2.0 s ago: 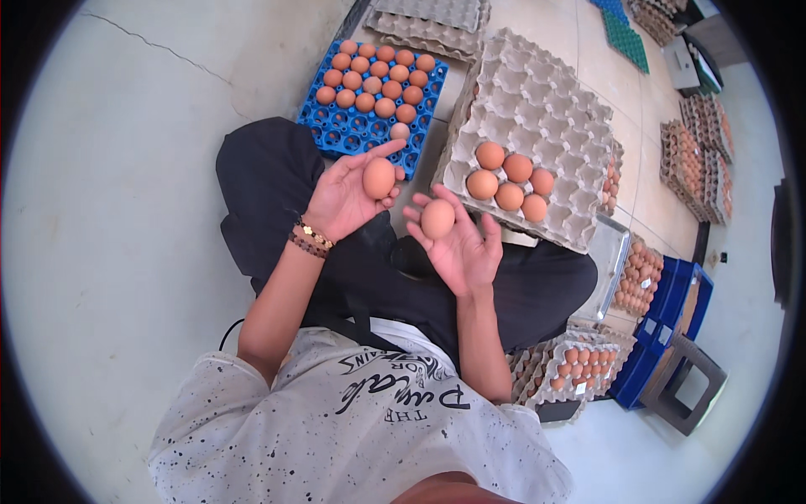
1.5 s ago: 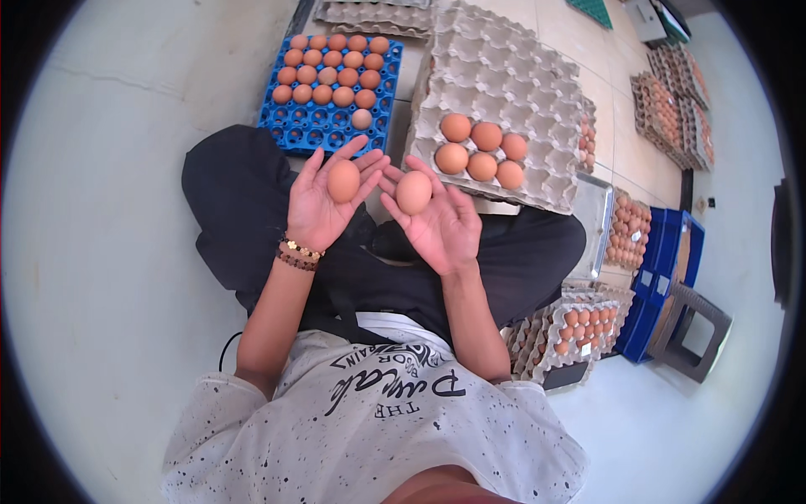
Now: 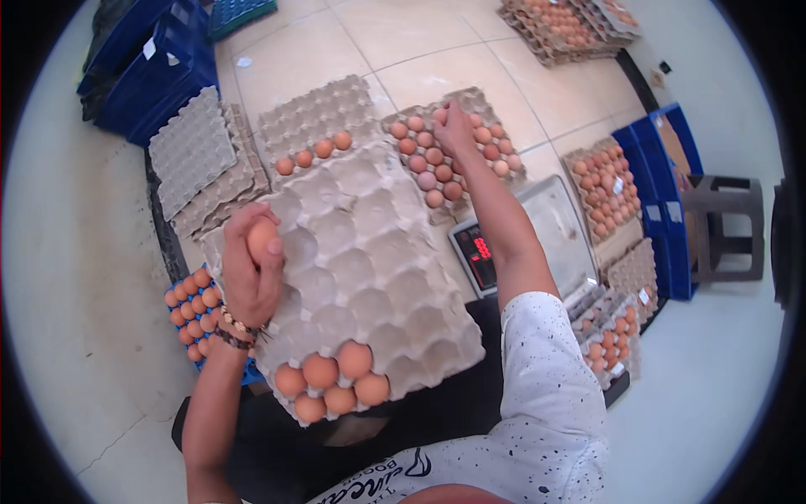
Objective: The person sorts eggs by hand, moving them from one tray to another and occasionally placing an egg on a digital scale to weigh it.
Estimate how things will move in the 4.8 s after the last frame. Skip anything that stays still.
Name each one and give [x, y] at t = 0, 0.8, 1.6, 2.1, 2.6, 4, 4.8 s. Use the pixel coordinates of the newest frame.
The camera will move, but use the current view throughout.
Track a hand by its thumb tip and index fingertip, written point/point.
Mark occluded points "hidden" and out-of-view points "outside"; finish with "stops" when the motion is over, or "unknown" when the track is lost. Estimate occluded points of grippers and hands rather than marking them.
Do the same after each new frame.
brown egg: [262, 239] [278, 230] [553, 312] [576, 264] [549, 268] [560, 303] [539, 267]
pale egg: [261, 330] [261, 330] [261, 330] [253, 326] [234, 335] [222, 399] [188, 310]
brown egg: [251, 308] [251, 308] [251, 308] [251, 308] [251, 308] [561, 313] hidden
left hand: [279, 237]/[265, 204] [301, 241]/[245, 182] [265, 349]/[252, 327] [256, 340]/[246, 316] [243, 330]/[233, 315] [241, 379]/[226, 356] [204, 296]/[204, 272]
right hand: [438, 122]/[449, 109] [351, 207]/[341, 178] [569, 327]/[564, 284] [565, 256]/[568, 251] [555, 268]/[574, 262] [579, 332]/[582, 315] [536, 272]/[554, 260]

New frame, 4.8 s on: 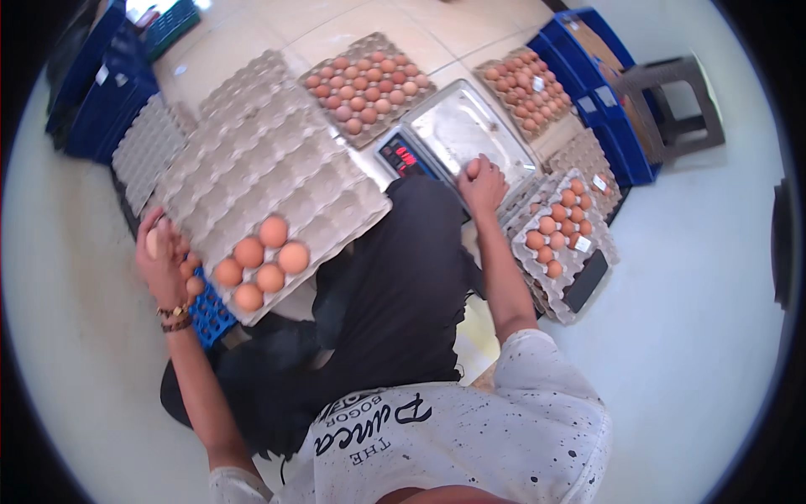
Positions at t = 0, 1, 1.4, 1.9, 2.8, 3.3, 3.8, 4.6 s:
brown egg: [474, 168] [302, 207] stops
pale egg: [156, 242] [251, 319] [464, 193] [471, 151] [462, 157] stops
brown egg: hidden [500, 194] [500, 194] [500, 194] [496, 177] [324, 163] [232, 155] [223, 159]
left hand: [167, 220]/[167, 207] [274, 327]/[244, 287] [246, 236]/[215, 194] [208, 195]/[198, 161] [206, 198]/[195, 165] [216, 189]/[204, 159] [224, 180]/[196, 152] [214, 280]/[196, 265]
right hand: [471, 172]/[487, 158] [302, 272]/[289, 234] [477, 185]/[467, 159] [475, 152]/[474, 140] [499, 178]/[504, 167] [332, 177]/[335, 135] [239, 154]/[231, 149] [279, 269]/[270, 257]

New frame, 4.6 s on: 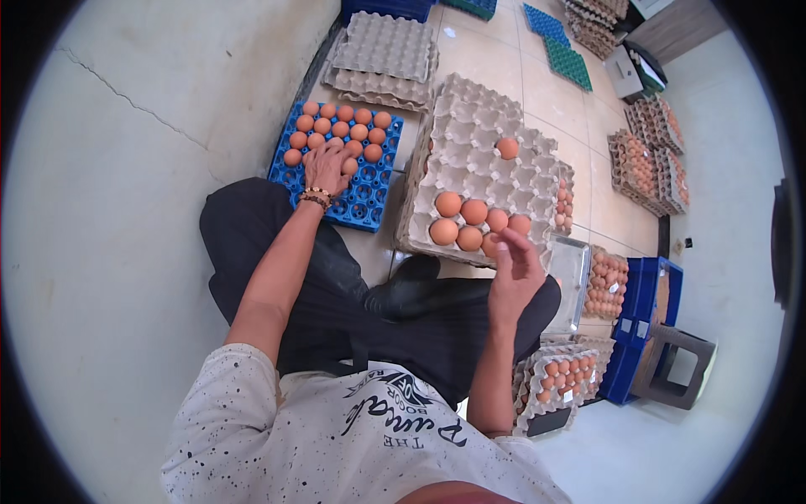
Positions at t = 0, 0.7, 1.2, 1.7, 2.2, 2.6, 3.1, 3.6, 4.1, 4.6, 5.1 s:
brown egg: [349, 165] [479, 219] [490, 158] stops
brown egg: [332, 162] [335, 161] [337, 162] [381, 199] [465, 256] [529, 194] [511, 171] stops
brown egg: [312, 160] [312, 160] [312, 160] [312, 160] [312, 159] [312, 158] [386, 163] [496, 226] [466, 152] stops
brown egg: [292, 157] [292, 157] [292, 157] [292, 157] [292, 157] [292, 157] [292, 157] [297, 155] [300, 153] [382, 183] [490, 149]
left hand: [348, 176]/[353, 152] [341, 176]/[341, 152] [336, 167]/[335, 151] [370, 204]/[377, 179] [328, 165]/[316, 160] [315, 158]/[309, 145] [380, 170]/[382, 136] [336, 162]/[332, 139] [305, 158]/[293, 156] [370, 198]/[379, 162] [312, 140]/[308, 127]
right hand: [502, 243]/[503, 231] [496, 202]/[469, 186] [488, 164]/[501, 147] [396, 219]/[411, 166] [468, 253]/[456, 234] [525, 201]/[534, 181] [509, 187]/[515, 165] [510, 212]/[487, 193] [467, 161]/[476, 141] [418, 181]/[413, 152] [486, 147]/[482, 129]

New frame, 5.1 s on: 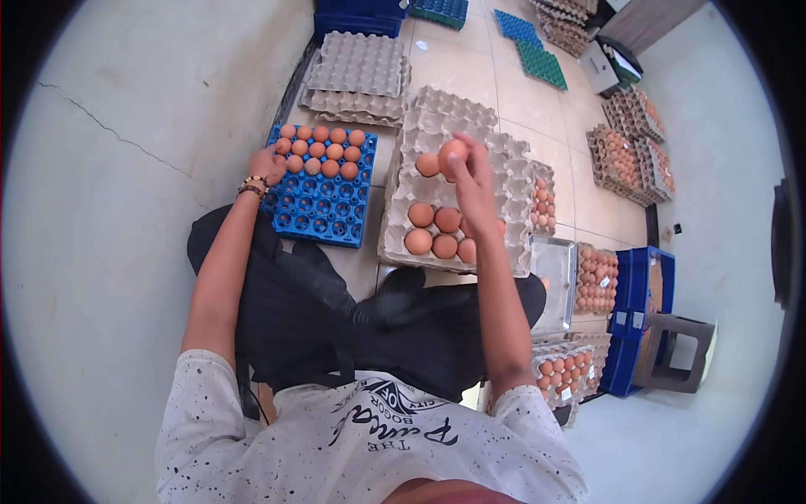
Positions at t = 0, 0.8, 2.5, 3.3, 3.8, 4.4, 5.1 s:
brown egg: [280, 160] [317, 156] [432, 140] stops
brown egg: [295, 164] hidden [365, 204] [436, 123] stops
brown egg: [330, 168] [330, 168] [330, 168] [336, 169] [347, 163] [457, 157] [456, 126]
brown egg: [349, 170] [349, 170] [349, 170] [349, 170] [345, 171] [341, 171] [360, 141]
left hand: [289, 161]/[285, 149] [312, 166]/[304, 148] [357, 200]/[362, 183] [333, 183]/[338, 161] [344, 171]/[346, 147] [345, 182]/[352, 162] [358, 148]/[357, 124]
right hand: [452, 154]/[448, 137] [415, 180]/[417, 147] [375, 212]/[372, 176] [441, 120]/[444, 114] [419, 135]/[410, 105] [476, 148]/[451, 129] [462, 131]/[462, 117]

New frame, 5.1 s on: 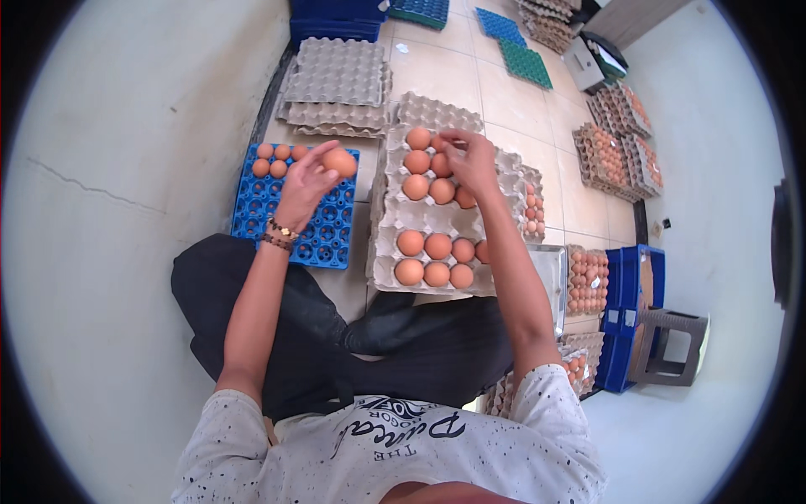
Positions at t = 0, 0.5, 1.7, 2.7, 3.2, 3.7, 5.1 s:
brown egg: [338, 163] [410, 218] [464, 148] stops
brown egg: [332, 174] [332, 174] [360, 207] [485, 154] stops
brown egg: [335, 157] [335, 157] [335, 157] [334, 153] [357, 246] [474, 215] [484, 175]
brown egg: [313, 172] [313, 172] [313, 172] [313, 172] [313, 172] [312, 173] [463, 247]
left hand: [336, 173]/[334, 145] [400, 219]/[394, 175] [348, 212]/[352, 188] [329, 163]/[336, 144] [349, 251]/[351, 226] [306, 184]/[314, 161] [301, 216]/[297, 192]
right hand: [446, 146]/[446, 130] [407, 225]/[401, 186] [353, 223]/[357, 174] [498, 160]/[502, 144] [362, 256]/[343, 223] [487, 215]/[476, 191] [449, 248]/[469, 225]

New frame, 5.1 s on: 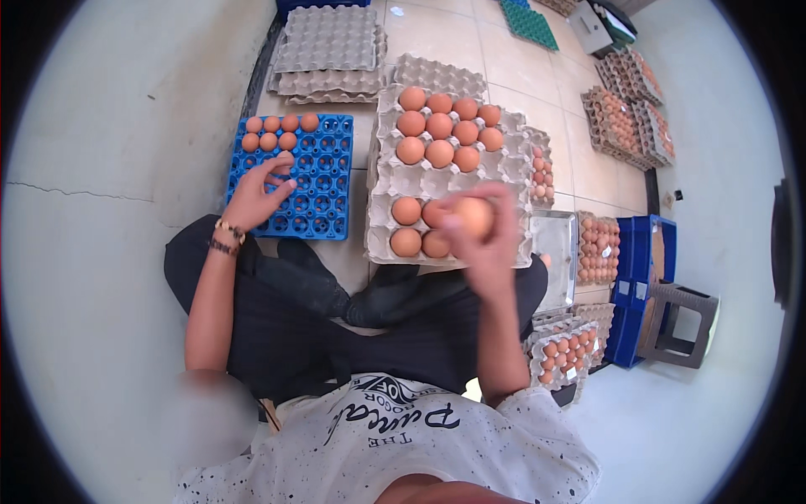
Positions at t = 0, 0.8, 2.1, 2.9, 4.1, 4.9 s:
light brown egg: [285, 160] [275, 143] [334, 179] [318, 173] [324, 169] [309, 172]
brown egg: [471, 218] [549, 294] hidden hidden hidden hidden
left hand: [299, 185]/[295, 160] [270, 146]/[271, 139] [340, 180]/[342, 177] [314, 151]/[347, 147] [327, 148]/[337, 154] [311, 151]/[323, 152]
right hand: [456, 219]/[478, 193] [541, 290]/[554, 290] [532, 292]/[551, 293] [565, 276]/[581, 269] [564, 275]/[572, 267] [561, 274]/[562, 267]

